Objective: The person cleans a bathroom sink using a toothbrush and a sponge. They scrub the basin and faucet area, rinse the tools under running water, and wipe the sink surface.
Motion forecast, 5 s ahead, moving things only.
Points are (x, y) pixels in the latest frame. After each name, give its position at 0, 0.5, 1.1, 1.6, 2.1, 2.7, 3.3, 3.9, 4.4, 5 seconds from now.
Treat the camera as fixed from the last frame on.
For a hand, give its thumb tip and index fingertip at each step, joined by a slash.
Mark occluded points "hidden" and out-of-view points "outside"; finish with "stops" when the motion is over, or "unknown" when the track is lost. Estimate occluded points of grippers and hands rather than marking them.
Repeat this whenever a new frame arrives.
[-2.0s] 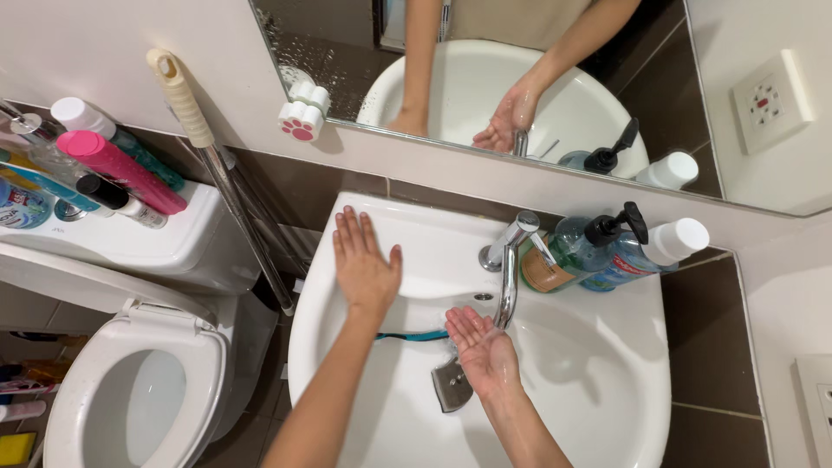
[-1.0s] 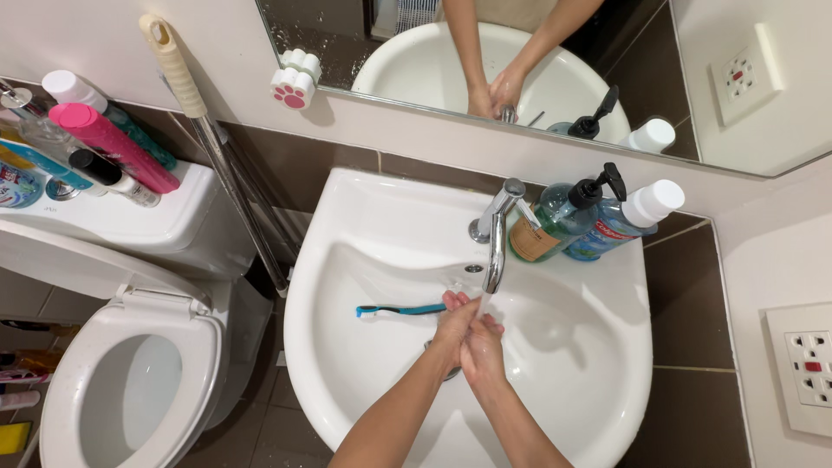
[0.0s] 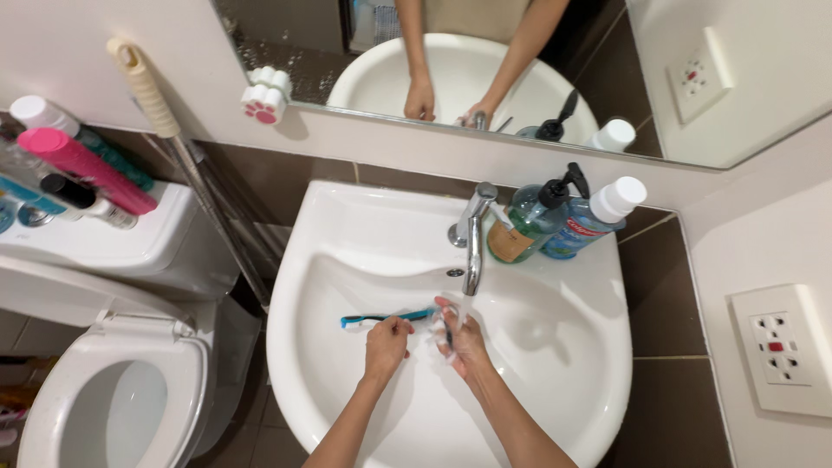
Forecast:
gray and black sponge: (447, 333) (441, 331) (446, 335) (444, 329) (505, 301) (590, 262) (586, 269) stops
left hand: (406, 319)/(412, 334) (403, 321)/(409, 334) (401, 326)/(407, 337) (416, 324)/(420, 333) (434, 317)/(440, 326) (475, 311)/(476, 321) (371, 232)/(330, 202) (443, 311)/(455, 311) (469, 293)/(484, 290) (412, 299)/(422, 302)
right hand: (446, 307)/(439, 303) (447, 311)/(437, 305) (444, 309)/(436, 311) (450, 311)/(443, 307) (465, 312)/(452, 322) (574, 267)/(605, 248) (465, 291)/(440, 285) (470, 298)/(459, 296) (514, 387)/(525, 346) (444, 272)/(439, 290)

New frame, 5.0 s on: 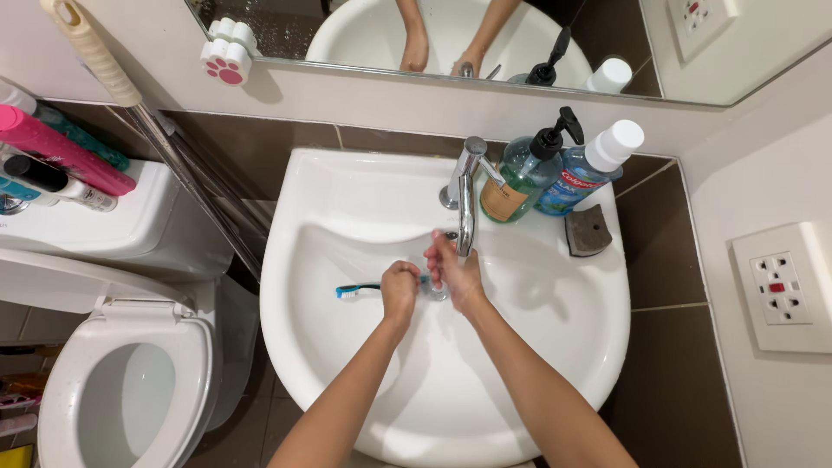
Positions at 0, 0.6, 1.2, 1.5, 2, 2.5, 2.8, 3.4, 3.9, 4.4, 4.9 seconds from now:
teal toothbrush: (378, 286) (378, 286) (378, 286) (378, 286) (378, 286) (378, 286) (378, 286) (378, 286) (358, 318) (437, 282) (437, 282)
left hand: (410, 272)/(420, 274) (461, 248)/(473, 256) (445, 258)/(448, 251) (429, 244)/(432, 235) (462, 263)/(471, 260) (401, 270)/(415, 270) (425, 271)/(435, 269) (364, 300)/(370, 281) (337, 308)/(348, 300) (350, 292)/(337, 253) (455, 273)/(454, 267)
right hand: (440, 242)/(436, 261) (475, 438)/(463, 413) (451, 259)/(445, 264) (470, 240)/(450, 249) (548, 394)/(542, 377) (440, 252)/(429, 267) (503, 258)/(493, 269) (434, 258)/(426, 264) (430, 250)/(407, 254) (455, 263)/(434, 264) (456, 280)/(454, 282)

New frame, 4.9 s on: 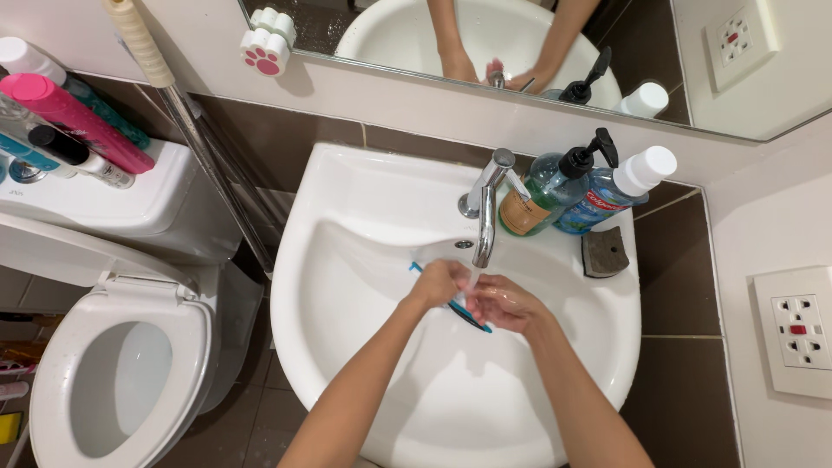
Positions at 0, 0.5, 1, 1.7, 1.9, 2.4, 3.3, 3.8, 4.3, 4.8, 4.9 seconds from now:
gray and black sponge: (605, 252) (605, 252) (605, 252) (605, 252) (605, 252) (605, 252) (605, 252) (585, 250) (443, 273) (434, 242) (414, 249)
left hand: (464, 282)/(463, 276) (411, 257)/(405, 268) (412, 252)/(419, 265) (424, 250)/(418, 255) (377, 198)/(338, 164) (458, 284)/(468, 252) (423, 276)/(429, 286) (474, 292)/(468, 303) (410, 277)/(418, 276) (386, 279)/(393, 266) (385, 291)/(393, 280)
right hand: (466, 290)/(464, 291) (439, 257)/(430, 264) (446, 257)/(434, 274) (464, 273)/(452, 269) (467, 267)/(447, 262) (494, 298)/(488, 289) (466, 299)/(463, 297) (558, 254)/(574, 241) (448, 261)/(454, 262) (426, 247)/(433, 240) (425, 244)/(428, 238)

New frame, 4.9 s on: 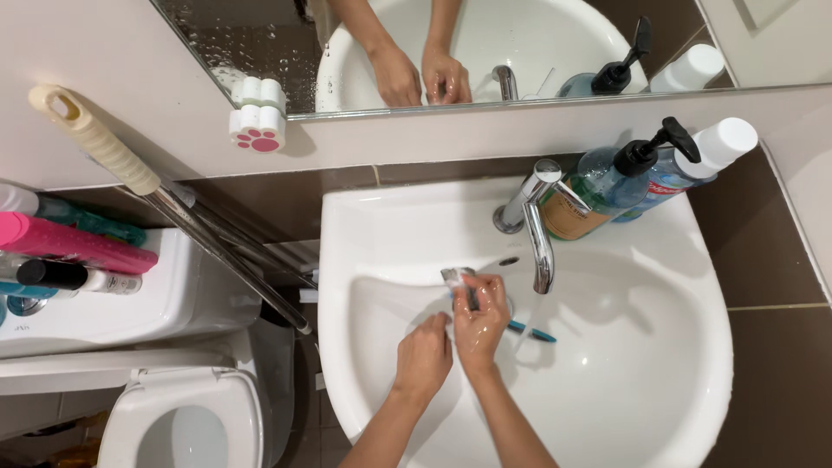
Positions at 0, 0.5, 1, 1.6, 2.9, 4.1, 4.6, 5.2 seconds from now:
teal toothbrush: (511, 324) (511, 324) (511, 324) (511, 324) (511, 324) (511, 324) (511, 324) (486, 383)
gray and black sponge: (463, 285) (500, 258) (552, 304) (573, 328) stops
left hand: (440, 332)/(444, 318) (440, 331)/(446, 326) (398, 275)/(360, 246) (452, 296)/(471, 254) (469, 315)/(483, 323) (458, 310)/(440, 300) (531, 297)/(536, 294) (473, 394)/(472, 372)
right hand: (472, 273)/(473, 266) (481, 262)/(487, 258) (536, 294)/(556, 290) (530, 284)/(502, 263) (523, 281)/(493, 273) (490, 279)/(477, 284) (575, 268)/(554, 266) (498, 307)/(505, 319)

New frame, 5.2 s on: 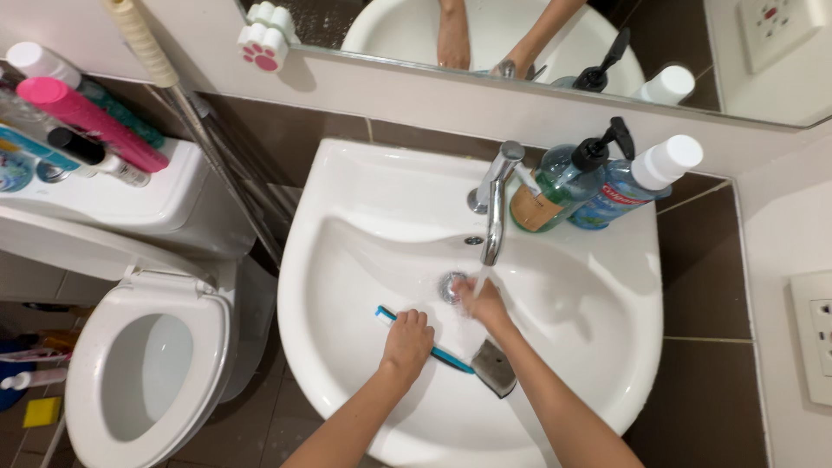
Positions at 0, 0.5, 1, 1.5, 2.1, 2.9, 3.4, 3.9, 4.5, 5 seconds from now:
teal toothbrush: (425, 343) (405, 343) (400, 300) stops
gray and black sponge: (494, 368) (494, 368) (518, 316) (510, 283) stops
left hand: (412, 353)/(417, 335) (392, 334)/(397, 336) (383, 301)/(389, 299) (432, 283)/(443, 288) (470, 282)/(474, 287) (481, 271)/(500, 274) (470, 247)/(470, 240) (545, 189)/(494, 135) (407, 341)/(421, 337) (394, 349)/(413, 342)
right hand: (457, 283)/(462, 297) (461, 259)/(436, 263) (496, 328)/(497, 338) (479, 263)/(452, 263) (481, 371)/(476, 371) (469, 296)/(456, 299) (463, 278)/(455, 280) (472, 290)/(467, 280) (525, 291)/(524, 284) (518, 371)/(468, 355)

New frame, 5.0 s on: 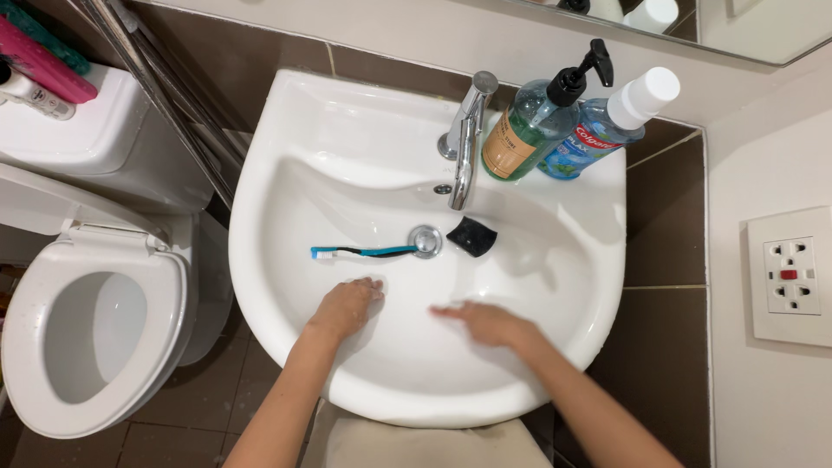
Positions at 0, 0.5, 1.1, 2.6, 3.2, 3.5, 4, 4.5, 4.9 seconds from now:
teal toothbrush: (364, 251) (364, 251) (364, 251) (364, 251) (364, 251) (364, 251) (364, 251) (380, 303) (370, 290)
gray and black sponge: (472, 237) (472, 237) (538, 260) (491, 275) stops
chrome faucet lever: (482, 113) (482, 113) (482, 113) (482, 113) (481, 119) (491, 107) (500, 125) stops
left hand: (356, 306)/(376, 299) (366, 300)/(381, 295) (367, 310)/(396, 282) (343, 270)/(356, 262) (450, 226)/(456, 230) (471, 210)/(482, 203) (373, 270)/(377, 241) (379, 297)/(382, 297) (366, 280)/(370, 285)
right hand: (480, 326)/(432, 311) (508, 251)/(492, 234) (533, 278)/(552, 254) (516, 248)/(516, 256) (459, 131)/(490, 96) (494, 123)/(497, 82) (434, 232)/(416, 242) (433, 212)/(408, 210) (421, 218)/(407, 234)

